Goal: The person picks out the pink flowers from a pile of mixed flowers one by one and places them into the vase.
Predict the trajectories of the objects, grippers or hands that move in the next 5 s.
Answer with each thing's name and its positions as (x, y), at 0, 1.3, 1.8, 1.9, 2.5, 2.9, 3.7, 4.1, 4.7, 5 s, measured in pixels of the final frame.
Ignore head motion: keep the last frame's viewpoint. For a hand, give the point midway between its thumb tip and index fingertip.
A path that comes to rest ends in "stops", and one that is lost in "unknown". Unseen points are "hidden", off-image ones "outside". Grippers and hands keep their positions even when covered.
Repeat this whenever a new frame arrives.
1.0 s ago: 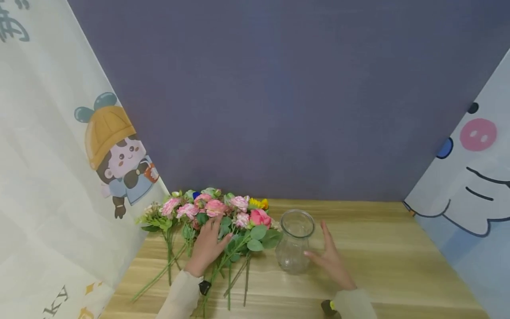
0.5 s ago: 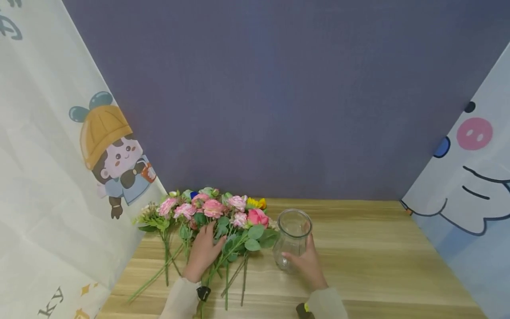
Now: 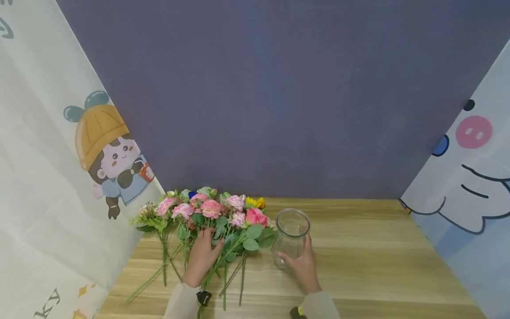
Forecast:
coral pink peony stem with bud: (210, 213) (210, 213) (212, 215) (212, 216) (211, 213) (211, 211) (205, 204) (204, 199) (211, 196) (222, 197)
left hand: (220, 237) (208, 255) (204, 265) (206, 265) (207, 262) (206, 261) (205, 248) (205, 241) (215, 239) (224, 241)
right hand: (295, 243) (294, 245) (295, 245) (296, 245) (295, 246) (295, 246) (296, 246) (296, 247) (307, 243) (323, 242)

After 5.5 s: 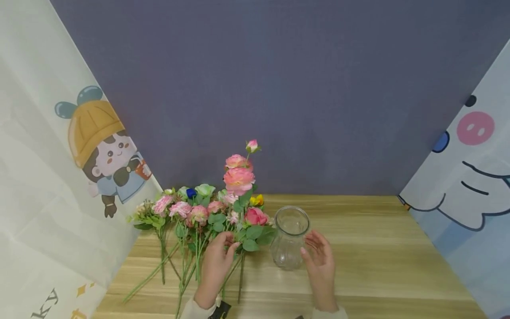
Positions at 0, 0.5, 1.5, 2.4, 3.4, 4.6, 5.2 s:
coral pink peony stem with bud: (239, 196) (246, 195) (269, 198) (275, 200) (278, 198) (308, 176) (316, 163)
left hand: (239, 242) (251, 244) (269, 250) (272, 252) (268, 249) (225, 250) (213, 256)
right hand: (309, 243) (278, 255) (274, 237) (276, 235) (279, 234) (302, 212) (309, 198)

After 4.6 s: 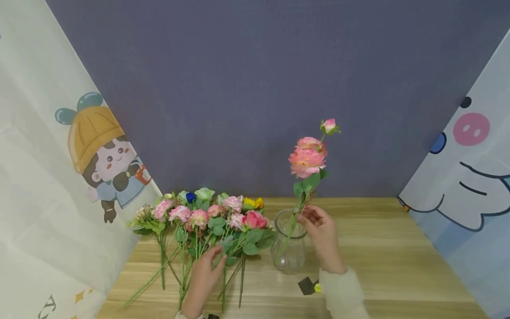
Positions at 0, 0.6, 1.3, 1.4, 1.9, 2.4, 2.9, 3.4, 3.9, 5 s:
coral pink peony stem with bud: (307, 178) (314, 165) (320, 156) (322, 155) (326, 154) (328, 157) (314, 164) (312, 169) (308, 175) (303, 187)
left hand: (226, 253) (213, 260) (215, 267) (215, 268) stops
right hand: (301, 214) (308, 200) (313, 191) (314, 189) (317, 188) (319, 190) (310, 197) (309, 201) (307, 208) (302, 220)

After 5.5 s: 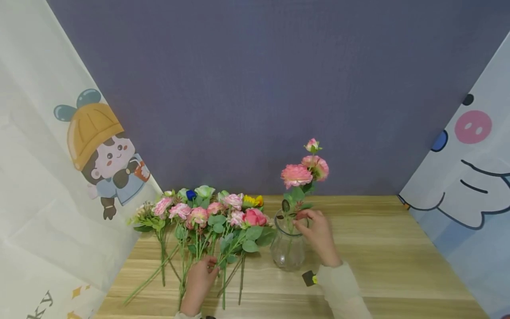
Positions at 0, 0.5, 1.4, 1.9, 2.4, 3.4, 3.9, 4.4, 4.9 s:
pale pink peony stem with bud: (235, 220) (235, 220) (235, 220) (235, 220) (233, 216) (220, 205) (216, 203) (225, 210) (231, 208)
left hand: (219, 267) (218, 265) (218, 269) (218, 270) (219, 267) (212, 254) (211, 251) (212, 250) (218, 248)
right hand: (298, 222) (298, 223) (300, 217) (311, 219) (316, 231) (309, 248) (307, 251) (307, 252) (303, 255)

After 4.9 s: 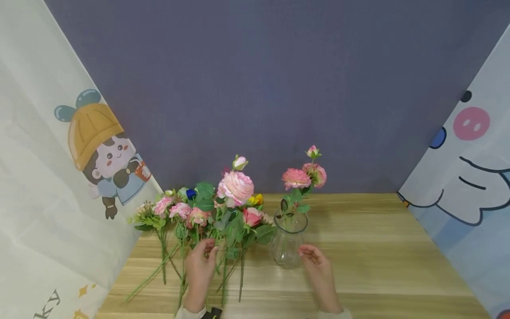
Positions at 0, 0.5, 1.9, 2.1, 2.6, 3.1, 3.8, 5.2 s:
pale pink peony stem with bud: (230, 206) (249, 208) (298, 210) (295, 209) (295, 210) (301, 208) (299, 208) (334, 181)
left hand: (218, 246) (237, 248) (278, 254) (278, 254) (280, 255) (281, 255) (281, 256) (220, 255)
right hand: (302, 253) (288, 255) (283, 244) (282, 244) (282, 244) (284, 245) (285, 243) (312, 217)

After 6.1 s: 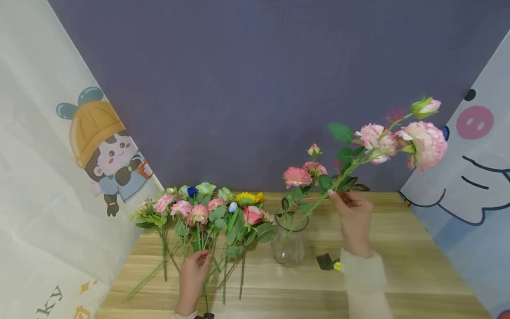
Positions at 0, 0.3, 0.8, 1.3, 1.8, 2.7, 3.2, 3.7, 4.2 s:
pale pink peony stem with bud: (363, 157) (370, 156) (356, 167) (340, 174) (332, 181) (328, 184) (321, 186) (321, 186) (325, 190)
left hand: (211, 256) (209, 257) (205, 258) (203, 258) (201, 260) (202, 262) stops
right hand: (334, 193) (339, 191) (329, 197) (318, 205) (314, 211) (310, 213) (305, 216) (305, 217) (308, 221)

